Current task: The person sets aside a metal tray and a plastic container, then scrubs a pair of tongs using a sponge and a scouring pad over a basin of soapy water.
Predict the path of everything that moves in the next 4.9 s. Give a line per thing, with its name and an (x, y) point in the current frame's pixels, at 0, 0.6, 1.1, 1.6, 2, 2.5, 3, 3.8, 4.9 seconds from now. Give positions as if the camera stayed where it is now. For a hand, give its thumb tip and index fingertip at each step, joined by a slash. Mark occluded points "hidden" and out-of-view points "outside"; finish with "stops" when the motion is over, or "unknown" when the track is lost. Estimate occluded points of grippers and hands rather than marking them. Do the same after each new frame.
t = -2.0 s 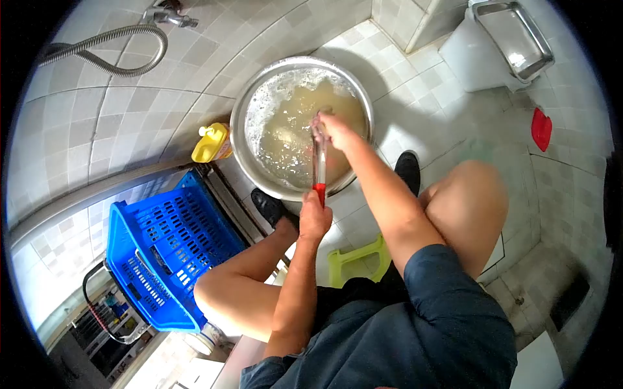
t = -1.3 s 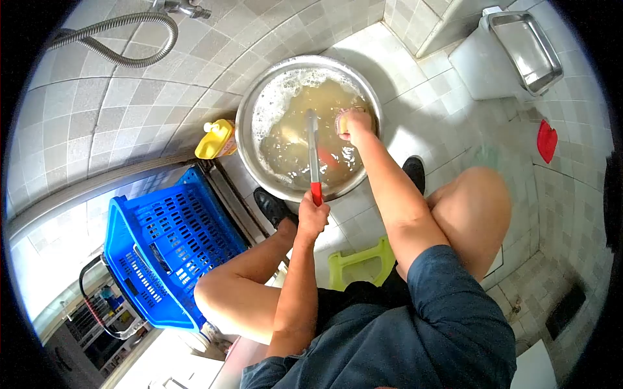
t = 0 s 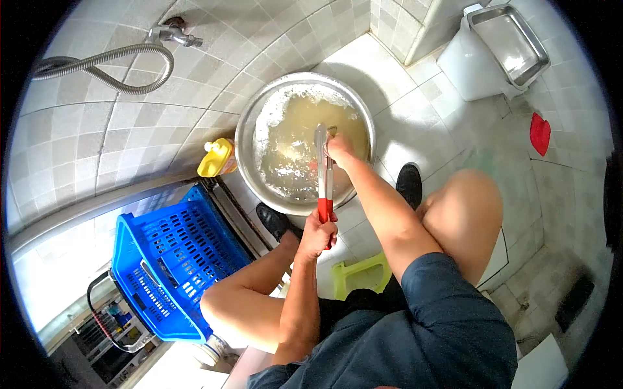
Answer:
metal tongs with red handles: (324, 185) (305, 184) (316, 185) (309, 181) (318, 180) (294, 179) (312, 174) (323, 184) (305, 182)
yellow sponge: (331, 134) (312, 154) (340, 125) (308, 143) (322, 121) (316, 150) (316, 145) (340, 127) (335, 138)
left hand: (334, 227)/(333, 218) (319, 216)/(316, 212) (322, 222)/(319, 217) (319, 214)/(315, 211) (323, 220)/(320, 215) (315, 213)/(313, 200) (326, 214)/(325, 204) (330, 218)/(325, 198) (309, 203)/(310, 196)
right hand: (325, 136)/(327, 144) (309, 141)/(305, 150) (335, 121)/(333, 125) (305, 143)/(311, 139) (324, 115)/(321, 128) (316, 149)/(314, 148) (312, 156)/(318, 163) (333, 125)/(331, 132) (329, 130)/(327, 143)

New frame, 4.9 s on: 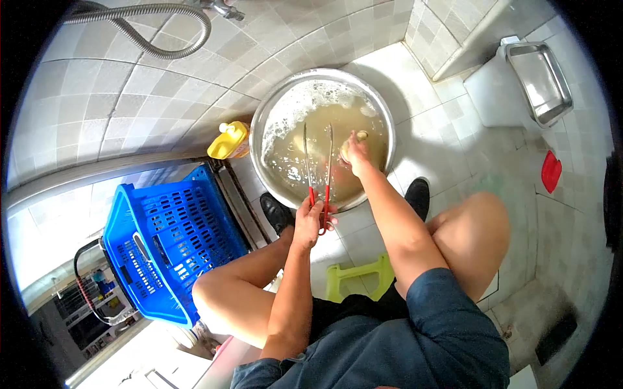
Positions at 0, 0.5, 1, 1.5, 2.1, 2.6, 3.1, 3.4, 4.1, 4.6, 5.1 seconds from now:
metal tongs with red handles: (319, 180) (316, 167) (345, 183) (345, 185) (331, 182) (321, 186) (320, 181) (340, 185) (337, 187) (320, 182) (316, 184)
yellow sponge: (354, 141) (329, 169) (348, 130) (345, 128) (338, 146) (350, 142) (324, 154) (347, 129) (351, 125) (356, 144) (314, 159)
left hand: (320, 202)/(321, 194) (319, 190)/(329, 187) (345, 213)/(353, 218) (345, 218)/(352, 223) (336, 214)/(343, 218) (323, 214)/(334, 220) (326, 201)/(334, 207) (342, 215)/(345, 219) (334, 219)/(339, 218) (325, 210)/(331, 213) (319, 198)/(329, 202)
right hand: (350, 131)/(345, 144) (321, 166)/(322, 170) (357, 122)/(348, 130) (346, 133)/(343, 132) (335, 141)/(335, 140) (350, 136)/(351, 137) (319, 153)/(322, 142) (344, 120)/(343, 124) (353, 114)/(348, 120) (354, 142)/(351, 139) (311, 164)/(318, 165)

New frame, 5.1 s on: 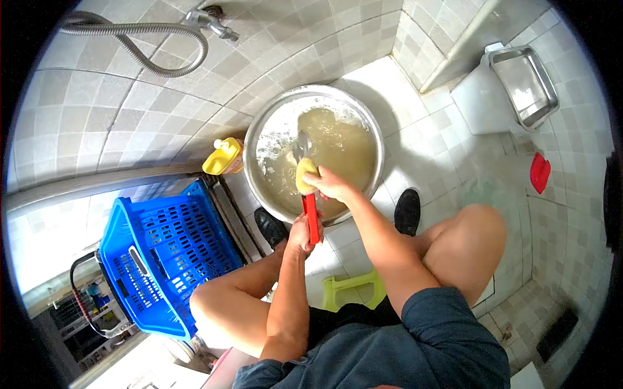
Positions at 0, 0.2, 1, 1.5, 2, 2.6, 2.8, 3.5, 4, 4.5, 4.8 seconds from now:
metal tongs with red handles: (309, 197) (325, 195) (293, 185) (328, 194) (326, 194) (322, 195) (316, 194) (302, 184) (302, 194) (298, 186) (323, 190)
yellow sponge: (306, 174) (330, 140) (309, 186) (338, 132) (334, 141) (343, 142) (342, 145) (315, 192) (348, 145) (312, 178) (335, 149)
left hand: (312, 211)/(321, 215) (326, 220)/(332, 226) (304, 208)/(314, 213) (330, 224)/(338, 236) (318, 215)/(337, 221) (325, 222)/(322, 219) (320, 218)/(319, 216) (311, 212)/(302, 212) (308, 217)/(300, 206) (304, 207)/(312, 201) (321, 217)/(332, 215)
right hand: (303, 178)/(310, 180) (329, 138)/(329, 143) (309, 186)/(307, 184) (331, 133)/(328, 138) (336, 140)/(338, 143) (339, 141)/(340, 150) (345, 138)/(343, 143) (312, 195)/(312, 193) (349, 143)/(347, 143) (309, 173)/(307, 172) (323, 157)/(322, 159)

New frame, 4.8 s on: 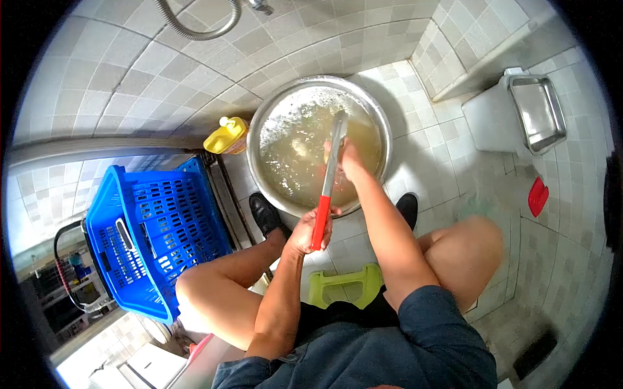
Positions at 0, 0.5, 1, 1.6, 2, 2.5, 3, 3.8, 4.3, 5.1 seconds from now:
metal tongs with red handles: (329, 183) (324, 188) (330, 194) (308, 179) (318, 186) (304, 194) (335, 182) (324, 188) (311, 180) (308, 178)
yellow sponge: (345, 143) (339, 149) (337, 139) (315, 183) (343, 153) (308, 180) (352, 128) (342, 142) (319, 171) (348, 154)
left hand: (324, 209)/(335, 210) (326, 219)/(334, 221) (328, 223)/(336, 227) (316, 205)/(323, 212) (318, 215)/(324, 223) (311, 196)/(318, 197) (332, 210)/(327, 212) (317, 219)/(311, 216) (311, 210)/(303, 206) (299, 200)/(313, 203)
right hand: (330, 150)/(330, 152) (338, 140)/(334, 141) (342, 135)/(339, 136) (313, 181)/(313, 181) (346, 143)/(347, 144) (305, 171)/(311, 163) (348, 133)/(350, 137) (342, 130)/(345, 140) (319, 166)/(318, 169) (353, 153)/(357, 146)

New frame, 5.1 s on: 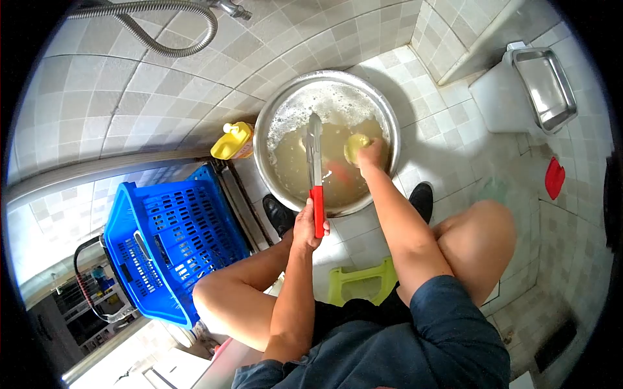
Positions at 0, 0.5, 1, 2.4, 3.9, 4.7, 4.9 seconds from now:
metal tongs with red handles: (315, 177) (310, 170) (341, 185) (314, 177) (328, 191) (314, 182) (309, 178)
yellow sponge: (356, 148) (324, 178) (356, 123) (331, 145) (334, 134) (346, 143) (355, 151)
left hand: (308, 199)/(323, 201) (313, 195)/(325, 193) (336, 217)/(351, 223) (313, 198)/(327, 211) (328, 211)/(338, 227) (318, 199)/(324, 214) (314, 198)/(320, 205)
right hand: (361, 146)/(364, 139) (320, 178)/(321, 172) (351, 115)/(354, 124) (335, 139)/(328, 133) (332, 123)/(327, 124) (351, 128)/(349, 131) (350, 148)/(354, 145)

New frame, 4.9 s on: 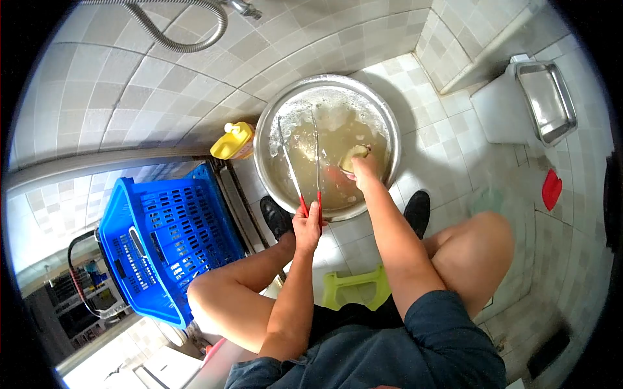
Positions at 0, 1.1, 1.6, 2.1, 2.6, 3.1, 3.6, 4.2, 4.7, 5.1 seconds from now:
metal tongs with red handles: (309, 182) (338, 189) (325, 184) (323, 187) (335, 185) (309, 180) (315, 189) (310, 181) (337, 191) (340, 213)
yellow sponge: (355, 157) (361, 123) (358, 149) (329, 156) (357, 128) (361, 152) (321, 182) (335, 152) (331, 175) (344, 122)
left hand: (313, 202)/(318, 209) (339, 226)/(332, 225) (325, 219)/(318, 218) (324, 216)/(317, 213) (328, 221)/(322, 217) (314, 206)/(317, 204) (314, 194)/(326, 196) (308, 207)/(336, 212) (336, 223)/(349, 229) (345, 253)/(351, 260)
right hand: (351, 154)/(354, 151) (358, 118)/(362, 124) (359, 146)/(359, 138) (328, 153)/(333, 149) (362, 123)/(350, 134) (360, 156)/(364, 147) (315, 176)/(319, 171) (336, 138)/(332, 146) (323, 170)/(327, 172) (335, 116)/(343, 113)

